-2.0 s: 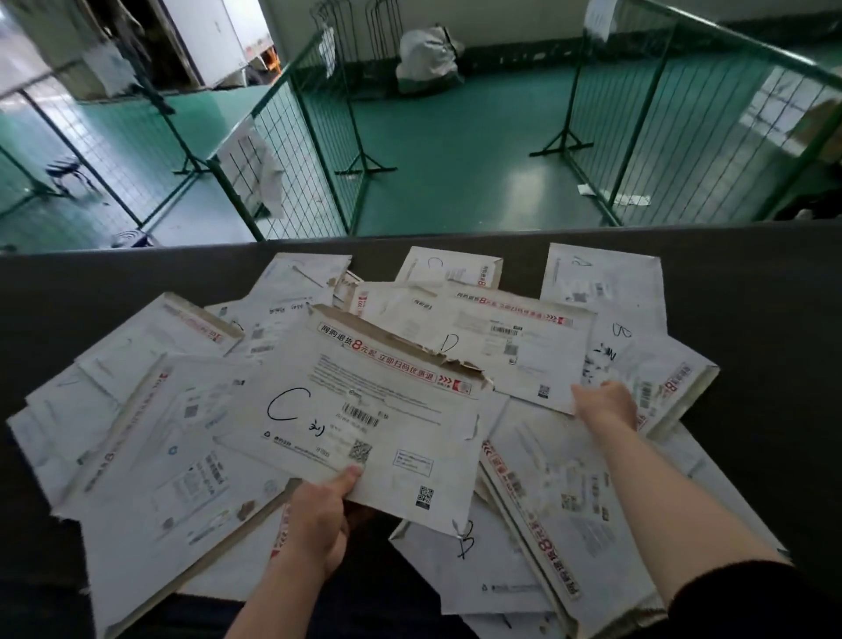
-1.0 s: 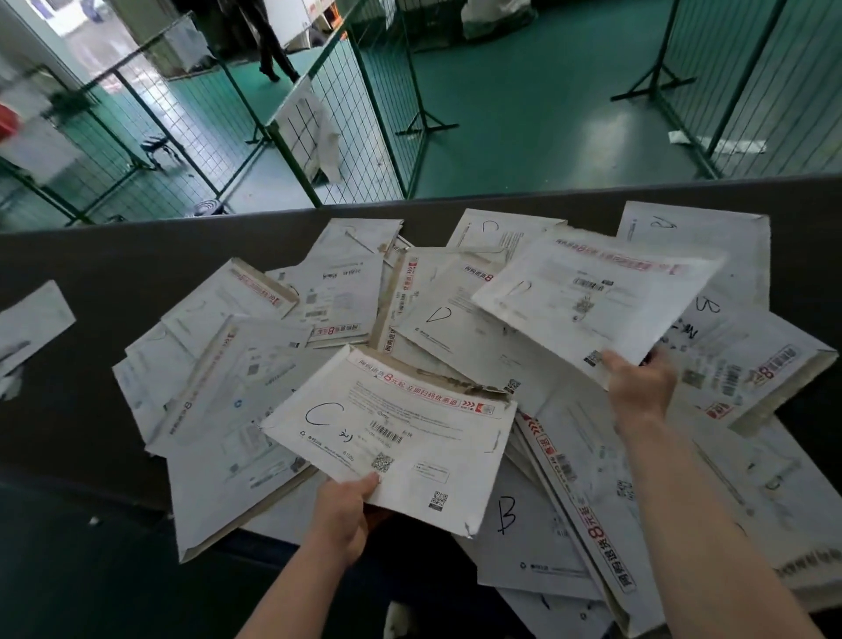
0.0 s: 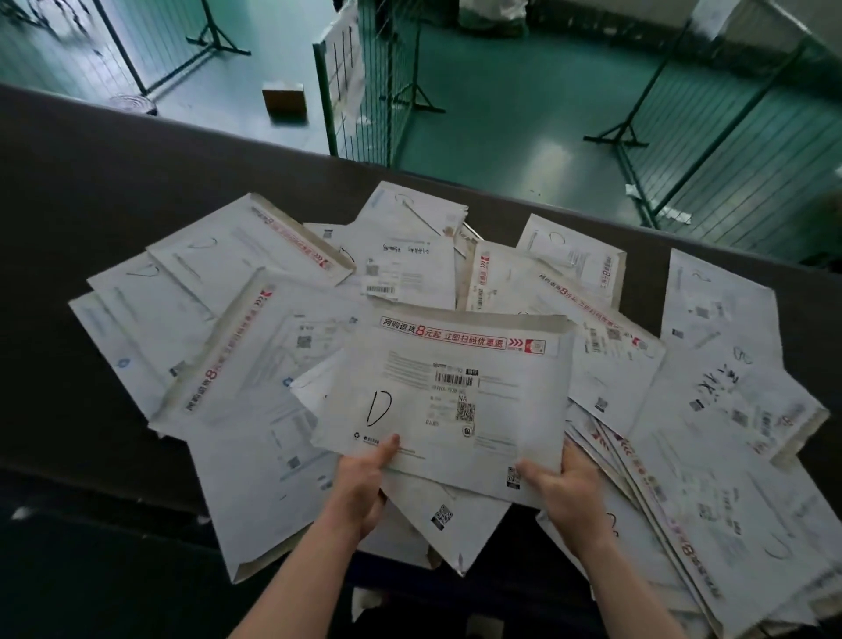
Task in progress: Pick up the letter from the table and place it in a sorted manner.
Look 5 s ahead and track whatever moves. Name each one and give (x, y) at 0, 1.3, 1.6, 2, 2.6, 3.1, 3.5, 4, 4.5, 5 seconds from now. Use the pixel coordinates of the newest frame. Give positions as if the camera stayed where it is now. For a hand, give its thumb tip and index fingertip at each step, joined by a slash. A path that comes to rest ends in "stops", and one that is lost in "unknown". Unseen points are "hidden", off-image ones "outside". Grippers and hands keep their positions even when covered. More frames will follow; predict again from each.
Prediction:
white envelope marked C: (434, 511) outside outside outside outside outside outside outside outside outside
white envelope marked D: (447, 398) (37, 505) outside outside (14, 239) (40, 248) (56, 241) stops
left hand: (401, 441)/(394, 424) outside outside outside outside outside outside outside outside outside
right hand: (515, 464)/(521, 442) outside outside outside outside outside outside outside outside outside

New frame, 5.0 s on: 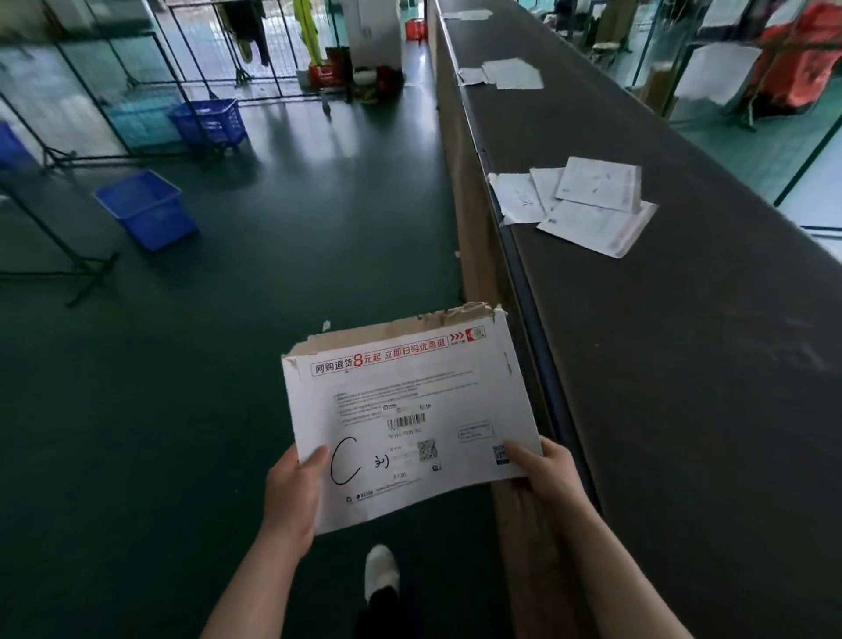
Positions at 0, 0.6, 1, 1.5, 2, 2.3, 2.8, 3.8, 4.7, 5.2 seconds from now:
white envelope marked C: (412, 419) (364, 186) (418, 136) (489, 107) (554, 91) (558, 111) (553, 115) hidden hidden hidden
left hand: (327, 446)/(336, 434) (330, 244)/(333, 239) (377, 192)/(382, 189) (446, 147)/(451, 146) (521, 137)/(525, 139) (532, 148)/(531, 147) (530, 210)/(544, 214) (435, 593)/(439, 627) unknown
right hand: (504, 445)/(504, 443) (433, 231)/(435, 231) (462, 188)/(464, 190) (521, 168)/(520, 172) (574, 153)/(569, 155) (565, 183)/(563, 189) (502, 243)/(504, 246) (367, 613)/(380, 613) unknown

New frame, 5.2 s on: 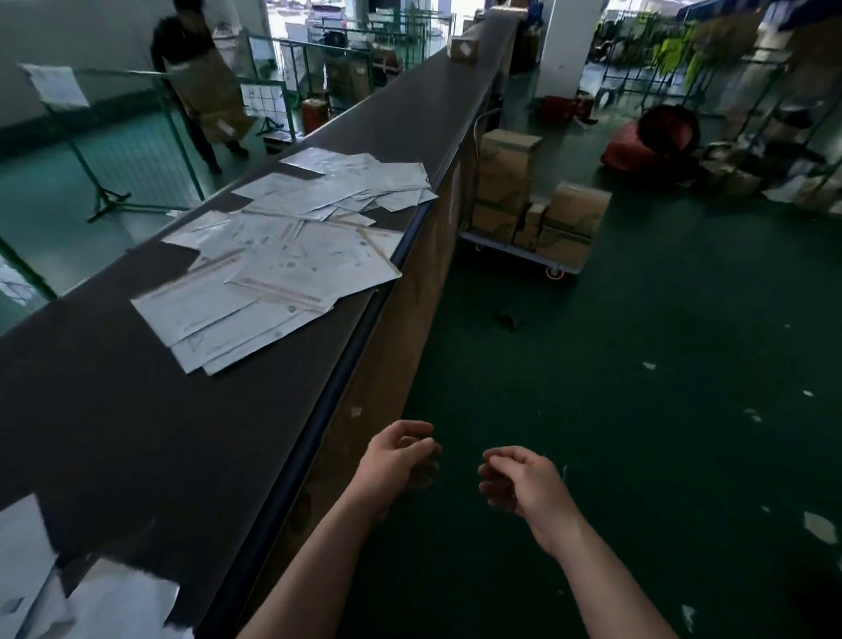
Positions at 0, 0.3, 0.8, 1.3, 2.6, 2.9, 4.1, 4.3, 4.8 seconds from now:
white envelope marked B: hidden hidden (401, 200) (401, 200) (397, 185) (396, 201) (378, 214) stops
white envelope marked D with slanted label: hidden hidden (308, 205) (308, 205) (308, 205) (308, 205) (311, 202) (309, 209) (307, 171)
left hand: (432, 447)/(433, 436) (470, 358)/(468, 353) (474, 252)/(472, 251) (419, 199)/(416, 199) (397, 184)/(397, 190) (400, 212)/(387, 212) (389, 215)/(382, 220) (391, 219)/(385, 225) (391, 224)/(386, 227)
right hand: (496, 465)/(483, 465) (508, 373)/(498, 371) (509, 251)/(502, 252) (456, 192)/(453, 193) (413, 186)/(411, 187) (411, 189)/(406, 196) (349, 194)/(356, 189) (349, 199)/(354, 199) (345, 164)/(340, 160)

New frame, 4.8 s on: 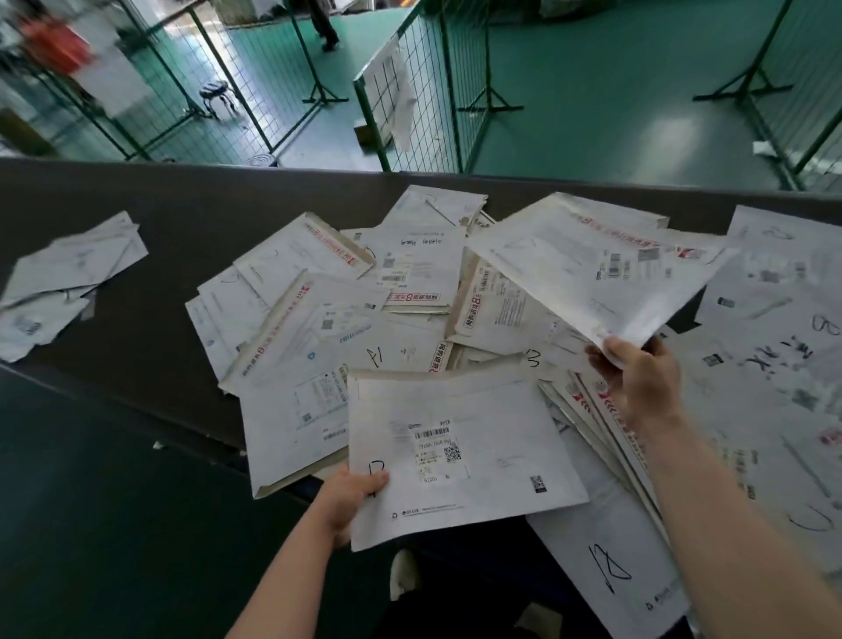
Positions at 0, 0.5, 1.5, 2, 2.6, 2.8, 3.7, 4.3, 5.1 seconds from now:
white envelope marked B: (458, 451) (340, 446) (218, 537) (203, 561) outside outside outside outside outside
white envelope marked D with slanted label: (599, 270) (415, 352) (231, 460) (208, 491) outside outside outside outside outside
white envelope marked A with blue print: (309, 408) (309, 408) (336, 381) (204, 363) outside outside outside outside outside
left hand: (387, 481)/(389, 470) (300, 406)/(304, 402) (148, 545)/(152, 534) (112, 584)/(120, 571) outside outside outside outside outside
right hand: (606, 341)/(614, 325) (484, 396)/(477, 379) (379, 384)/(386, 382) (269, 378)/(274, 366) (3, 489)/(3, 468) outside outside outside outside

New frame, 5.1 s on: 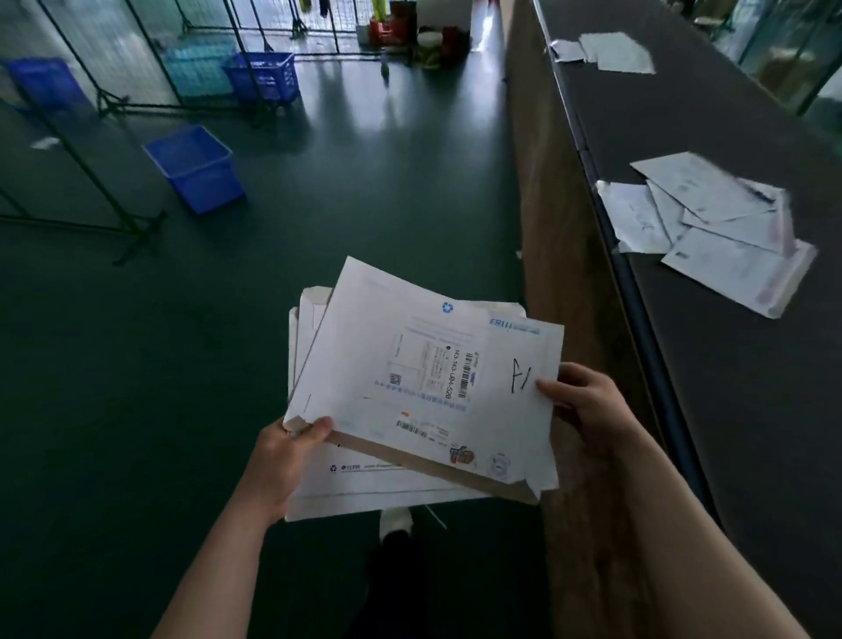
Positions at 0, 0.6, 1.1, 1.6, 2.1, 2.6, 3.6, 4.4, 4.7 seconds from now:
white envelope marked B: (388, 501) (403, 217) (459, 105) (444, 69) (461, 42) (495, 17) outside outside outside
white envelope marked D with slanted label: (362, 472) (397, 193) (448, 70) (493, 37) (511, 33) (501, 11) outside outside outside
white envelope marked A with blue print: (428, 375) (473, 214) (493, 109) (460, 79) (485, 63) (471, 43) outside outside outside
left hand: (331, 421)/(338, 416) (389, 176)/(389, 182) (450, 77)/(447, 80) (444, 51)/(443, 50) (467, 27)/(466, 29) (455, 2)/(458, 10) outside outside outside
right hand: (538, 383)/(536, 373) (522, 147)/(527, 147) (507, 95)/(516, 92) (489, 57)/(492, 62) (524, 21)/(531, 22) (505, 4)/(511, 5) outside outside outside

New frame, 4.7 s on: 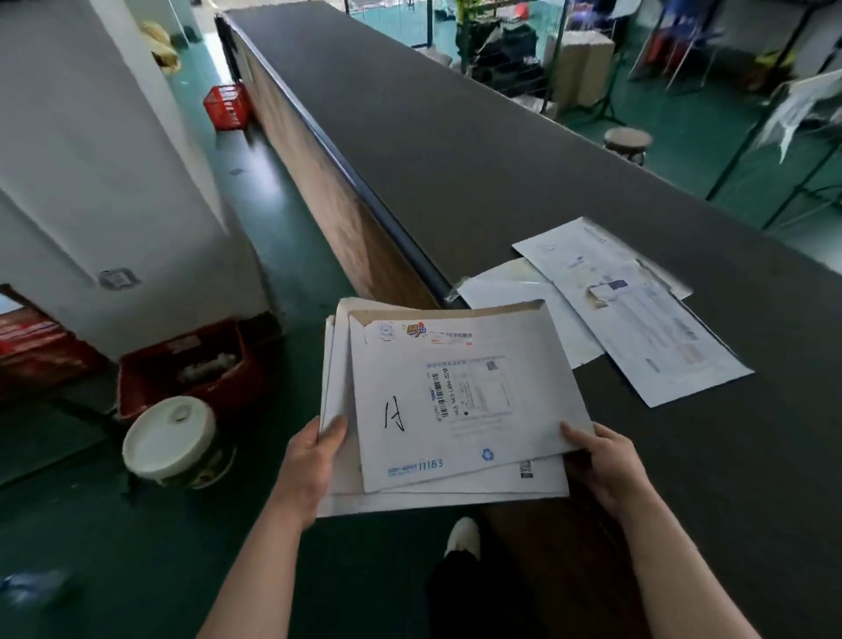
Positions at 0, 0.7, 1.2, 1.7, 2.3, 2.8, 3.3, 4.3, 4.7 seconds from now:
white envelope marked B: (441, 502) (434, 323) (439, 333) (575, 497) outside hidden hidden hidden hidden
white envelope marked D with slanted label: (493, 480) (473, 283) (497, 311) (692, 538) outside hidden hidden hidden hidden
white envelope marked A with blue print: (463, 393) (572, 228) (572, 249) (572, 249) hidden hidden hidden hidden hidden
left hand: (347, 415)/(362, 413) (415, 266)/(421, 269) (460, 268)/(466, 275) (642, 420)/(648, 427) outside unknown
right hand: (559, 426)/(558, 426) (603, 236)/(605, 248) (626, 303)/(619, 323) outside outside unknown

